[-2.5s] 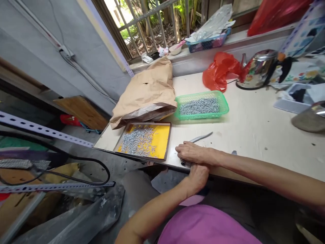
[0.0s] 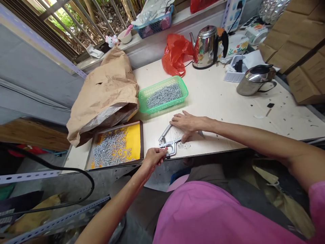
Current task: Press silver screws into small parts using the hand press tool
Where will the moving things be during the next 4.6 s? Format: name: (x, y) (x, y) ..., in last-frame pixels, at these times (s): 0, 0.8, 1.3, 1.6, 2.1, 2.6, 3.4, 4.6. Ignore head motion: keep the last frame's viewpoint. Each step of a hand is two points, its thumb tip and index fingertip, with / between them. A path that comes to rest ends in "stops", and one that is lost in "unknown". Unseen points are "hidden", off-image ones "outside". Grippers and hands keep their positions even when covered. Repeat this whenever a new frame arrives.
silver hand press pliers: (172, 142) (175, 138) (175, 135) (167, 140) (168, 143) (166, 143) (169, 141) (170, 139)
left hand: (171, 150)/(165, 156) (177, 141)/(175, 133) (176, 135)/(174, 133) (183, 145)/(184, 137) (174, 163)/(176, 161) (129, 154)/(130, 155) (164, 147)/(160, 153) (172, 145)/(169, 137)
right hand: (181, 142)/(172, 126) (181, 139)/(179, 131) (178, 134)/(179, 131) (177, 124)/(177, 124) (162, 150)/(166, 152) (155, 110)/(152, 107) (179, 139)/(179, 141) (179, 142)/(175, 132)

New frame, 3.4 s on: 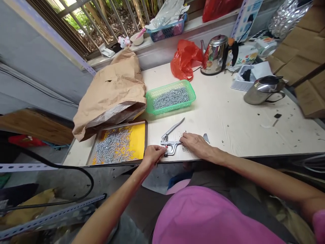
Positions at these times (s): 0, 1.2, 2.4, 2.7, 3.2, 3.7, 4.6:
silver hand press pliers: (174, 142) (176, 141) (171, 146) (171, 147) (171, 150) (171, 147) (173, 146)
left hand: (168, 148)/(164, 154) (176, 147)/(174, 139) (191, 156)/(193, 148) (193, 165)/(196, 158) (133, 155)/(135, 155) (158, 151)/(158, 153) (169, 153)/(163, 159)
right hand: (184, 142)/(183, 144) (183, 145)/(180, 135) (181, 127)/(182, 127) (168, 152)/(169, 152) (158, 116)/(157, 117) (181, 149)/(182, 148) (183, 150)/(175, 129)

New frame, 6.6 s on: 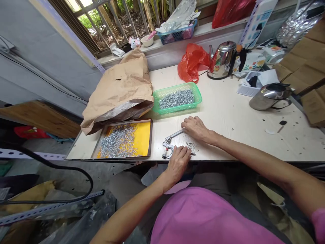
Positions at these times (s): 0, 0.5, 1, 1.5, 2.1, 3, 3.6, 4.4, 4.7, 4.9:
silver hand press pliers: (172, 144) (173, 145) (172, 146) (178, 142) (179, 142) (183, 142) (184, 139) (177, 144) (173, 144) (175, 147)
left hand: (189, 157)/(193, 150) (146, 156)/(149, 154) (134, 147)/(136, 150) (171, 147)/(168, 152) (175, 149)/(170, 154) (183, 147)/(183, 135) (185, 141)/(183, 138) (199, 163)/(197, 155) (155, 155)/(157, 153) (131, 137)/(133, 137)
right hand: (182, 130)/(182, 130) (162, 152)/(164, 152) (170, 117)/(169, 117) (187, 142)/(187, 144) (186, 143)/(186, 142) (188, 145)/(184, 132) (188, 138)/(189, 138) (171, 149)/(173, 149) (162, 151)/(163, 152) (164, 116)/(162, 119)

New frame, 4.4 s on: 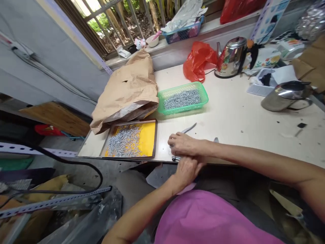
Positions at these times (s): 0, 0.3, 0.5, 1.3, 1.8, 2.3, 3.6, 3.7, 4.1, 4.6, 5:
silver hand press pliers: (182, 145) (178, 145) (180, 149) (183, 146) (183, 145) (183, 146) (192, 142) (190, 141) (178, 146) stops
left hand: (205, 165)/(203, 158) (160, 156)/(162, 154) (137, 137)/(139, 137) (172, 148)/(170, 150) (178, 153)/(173, 156) (180, 153)/(173, 157) (191, 147)/(192, 142) (192, 150)/(195, 143) (200, 159)/(201, 150) (159, 158)/(162, 155) (138, 135)/(138, 138)
right hand: (177, 150)/(178, 151) (167, 152)/(168, 153) (169, 117)/(167, 120) (193, 148)/(190, 148) (194, 148)/(192, 149) (192, 151)/(187, 132) (195, 146)/(197, 142) (194, 144)/(197, 140) (186, 134)/(186, 133) (173, 156)/(176, 157) (171, 156)/(173, 157)

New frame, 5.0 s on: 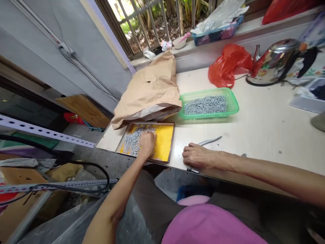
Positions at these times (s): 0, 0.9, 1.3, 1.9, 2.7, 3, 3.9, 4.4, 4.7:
silver hand press pliers: (198, 154) (205, 151) (203, 150) (207, 152) (205, 151) (205, 151) (212, 152) (212, 149) (212, 148)
left hand: (154, 135)/(153, 138) (188, 158)/(185, 160) (192, 160)/(188, 162) (194, 154)/(190, 156) (195, 155)/(192, 158) (195, 155)/(192, 158) (211, 161)/(212, 147) (214, 153)/(211, 151) (213, 156)/(215, 148)
right hand: (188, 164)/(190, 165) (196, 159)/(197, 161) (191, 156)/(193, 157) (200, 110)/(197, 108) (219, 159)/(219, 158) (217, 163)/(212, 137) (218, 159)/(210, 141) (217, 151)/(217, 151) (217, 154)/(219, 147)

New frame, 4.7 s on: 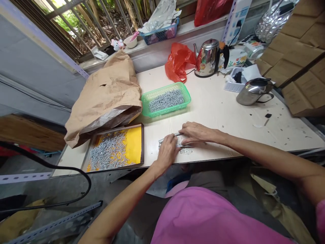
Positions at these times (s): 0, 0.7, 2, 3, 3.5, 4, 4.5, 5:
silver hand press pliers: (177, 140) (171, 147) (171, 147) (173, 147) (172, 146) (178, 142) (178, 142) (167, 152)
left hand: (180, 147)/(180, 139) (193, 165)/(191, 154) (150, 147)/(150, 149) (170, 156)/(165, 161) (166, 152)/(162, 156) (180, 149)/(178, 138) (181, 148)/(180, 141) (196, 166)/(193, 153)
right hand: (182, 144)/(183, 137) (163, 159)/(166, 160) (182, 148)/(183, 150) (184, 154)/(175, 133) (181, 148)/(180, 138) (185, 147)/(184, 139) (183, 145)/(185, 140) (169, 145)/(169, 146)

